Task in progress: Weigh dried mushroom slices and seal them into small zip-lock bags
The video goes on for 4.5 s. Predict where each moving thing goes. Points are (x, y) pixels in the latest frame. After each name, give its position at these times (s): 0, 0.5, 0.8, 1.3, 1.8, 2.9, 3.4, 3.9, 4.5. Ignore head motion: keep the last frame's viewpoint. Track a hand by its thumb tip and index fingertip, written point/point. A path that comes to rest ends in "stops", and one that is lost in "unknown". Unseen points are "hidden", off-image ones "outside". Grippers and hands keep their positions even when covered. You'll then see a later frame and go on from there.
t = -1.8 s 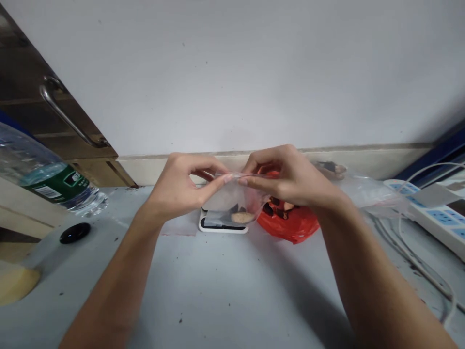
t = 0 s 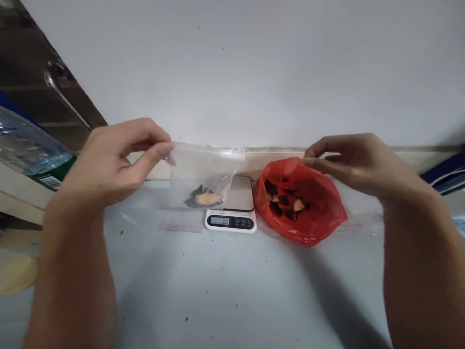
small clear zip-lock bag: (205, 177) (277, 201) (433, 145) (362, 184) stops
bunch of dried mushroom slices: hidden hidden hidden hidden hidden hidden hidden (279, 184) (303, 192)
left hand: (170, 144)/(170, 156) (320, 149)/(314, 164) (327, 198)/(321, 208) (309, 198)/(303, 210) (276, 217)/(281, 230) (274, 219)/(283, 222) (255, 190)/(258, 196) (256, 192)/(257, 199) (237, 195)/(240, 192)
right hand: (296, 161)/(305, 169) (280, 194)/(286, 204) (443, 149)/(409, 129) (373, 172)/(352, 164) (321, 178)/(317, 186) (290, 189)/(280, 192) (266, 202)/(262, 196) (275, 196)/(271, 196) (291, 197)/(289, 199)

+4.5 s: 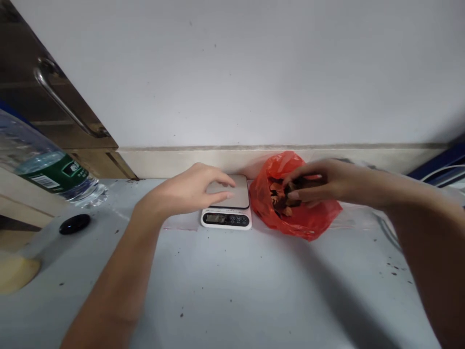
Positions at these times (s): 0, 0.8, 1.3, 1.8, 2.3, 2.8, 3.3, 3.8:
small clear zip-lock bag: (182, 220) (182, 220) (182, 220) (178, 214) (173, 204) (173, 206) (174, 207) (181, 198)
bunch of dried mushroom slices: (294, 189) (220, 186) (226, 190) stops
small dark mushroom piece: hidden hidden hidden (230, 179) (230, 179) (232, 180) (231, 174) (234, 168)
left hand: (230, 193)/(234, 189) (185, 196)/(190, 181) (188, 204)/(192, 191) (178, 234)/(185, 217) (167, 210)/(182, 212) (167, 212)/(185, 213) (168, 213)/(187, 214) (166, 207)/(183, 205)
right hand: (283, 194)/(282, 196) (222, 194)/(216, 189) (224, 180)/(223, 171) (237, 173)/(233, 165) (249, 196)/(233, 190) (238, 191)/(226, 187) (237, 173)/(230, 174) (240, 167)/(236, 168)

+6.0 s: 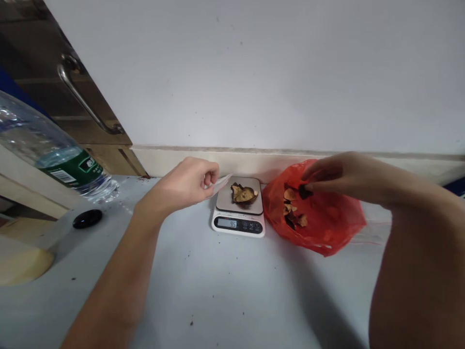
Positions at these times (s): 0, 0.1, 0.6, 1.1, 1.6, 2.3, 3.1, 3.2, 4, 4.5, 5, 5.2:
small clear zip-lock bag: (218, 184) (218, 184) (218, 185) (216, 182) (220, 190) (207, 194) (212, 200) (212, 200) (203, 181) (196, 189) (205, 192) (211, 182)
bunch of dried mushroom slices: (243, 195) (243, 195) (243, 195) (243, 195) (243, 195) (242, 187) (236, 184) (240, 180) (199, 204) (177, 210) (187, 214) (200, 206)
small dark mushroom piece: (305, 191) (295, 181) (247, 184) hidden hidden hidden hidden hidden (234, 186) (234, 187) (220, 175) hidden
left hand: (207, 187)/(208, 189) (206, 188)/(207, 189) (212, 189)/(207, 190) (212, 181)/(207, 178) (237, 223)/(239, 149) (210, 216)/(220, 178) (234, 220)/(228, 184) (237, 219)/(231, 184) (222, 185)/(219, 153) (219, 198)/(213, 170) (228, 206)/(224, 179) (228, 198)/(226, 165)
right hand: (306, 184)/(304, 188) (293, 176)/(292, 179) (250, 182)/(250, 184) (224, 179)/(219, 188) (220, 178)/(236, 184) (237, 202)/(240, 195) (238, 189)/(236, 186) (235, 189)/(228, 185) (249, 192)/(243, 187) (235, 189)/(225, 180) (223, 176)/(220, 168) (227, 167)/(225, 167)

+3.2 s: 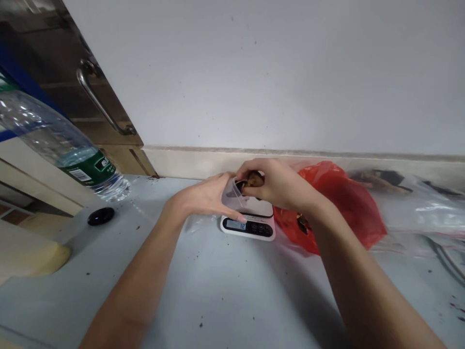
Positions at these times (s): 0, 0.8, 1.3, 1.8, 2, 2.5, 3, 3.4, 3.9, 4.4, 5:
small clear zip-lock bag: (222, 201) (215, 181) (206, 189) (215, 193) (222, 182) (252, 187) (258, 202) (256, 205) (249, 191) (284, 205) (412, 195)
bunch of dried mushroom slices: (251, 181) (210, 205) (186, 210) (197, 214) (211, 206) (251, 211) (252, 220) (250, 223) (241, 211) (273, 216) hidden
small dark mushroom piece: hidden (244, 187) (243, 188) (231, 176) hidden hidden hidden hidden hidden hidden hidden
left hand: (248, 220)/(241, 185) (234, 186)/(229, 153) (229, 199)/(222, 171) (238, 207)/(233, 179) (239, 199)/(236, 166) (241, 157)/(236, 164) (258, 171)/(256, 182) (255, 171)/(254, 183) (230, 158)/(225, 170) (369, 156)/(348, 158) (342, 224)/(332, 232)
right hand: (245, 190)/(238, 186) (259, 194)/(253, 188) (244, 190)/(234, 181) (234, 177)/(231, 169) (239, 167)/(237, 167) (267, 167)/(290, 170) (261, 174)/(267, 185) (259, 176)/(266, 185) (293, 177)/(294, 183) (294, 197)/(281, 199) (401, 202)/(380, 175)

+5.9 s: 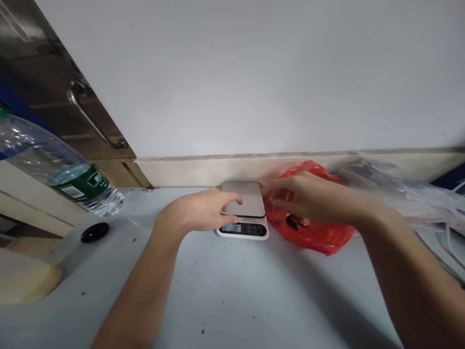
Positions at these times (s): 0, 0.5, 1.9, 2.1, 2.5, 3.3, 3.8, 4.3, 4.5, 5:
small clear zip-lock bag: (381, 180) (381, 180) (396, 175) (401, 150) (305, 200) (268, 191) (267, 195) (269, 182) (273, 183) (312, 163)
bunch of dried mushroom slices: hidden hidden (371, 162) (366, 141) (259, 191) (247, 202) hidden hidden hidden (264, 155)
left hand: (236, 217)/(239, 205) (243, 222)/(242, 207) (303, 230)/(311, 223) (304, 203)/(306, 181) (284, 166)/(264, 177) (240, 173)/(233, 165) (268, 199)/(267, 215) (262, 182)/(264, 194) (267, 176)/(269, 185) (278, 149)/(268, 155)
right hand: (277, 202)/(266, 207) (298, 205)/(281, 208) (391, 160)/(382, 158) (387, 135)/(376, 137) (290, 165)/(282, 171) (276, 196)/(290, 198) (267, 201)/(283, 201) (277, 188)/(278, 192) (272, 195)/(265, 188) (346, 191)/(325, 188)

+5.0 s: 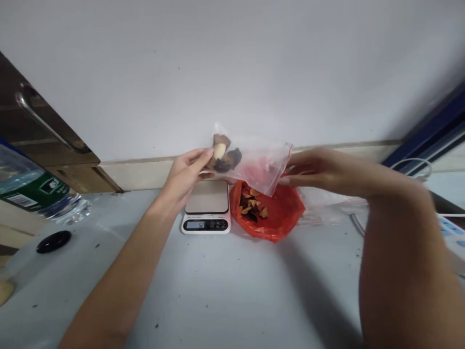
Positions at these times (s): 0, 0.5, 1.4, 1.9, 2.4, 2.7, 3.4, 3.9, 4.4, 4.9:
small clear zip-lock bag: (323, 197) (323, 197) (323, 197) (323, 197) (323, 197) (323, 197) (323, 197) (323, 197) (303, 184) (264, 159)
small clear zip-lock bag: (248, 161) (277, 154) (136, 203) (149, 219) (152, 222) (152, 223) (162, 222) stops
bunch of dried mushroom slices: (222, 155) (267, 209) stops
left hand: (222, 150)/(218, 156) (266, 132)/(265, 138) (147, 193)/(138, 200) (165, 223)/(172, 204) (166, 235)/(175, 212) (162, 237)/(173, 214) (242, 207)/(240, 203) (267, 211)/(262, 211) (273, 210)/(270, 212) (250, 154)/(243, 137)
right hand: (274, 184)/(267, 182) (287, 188)/(280, 177) (162, 205)/(158, 213) (191, 222)/(182, 192) (210, 221)/(192, 187) (210, 221)/(192, 185) (298, 160)/(306, 167) (340, 173)/(324, 164) unknown

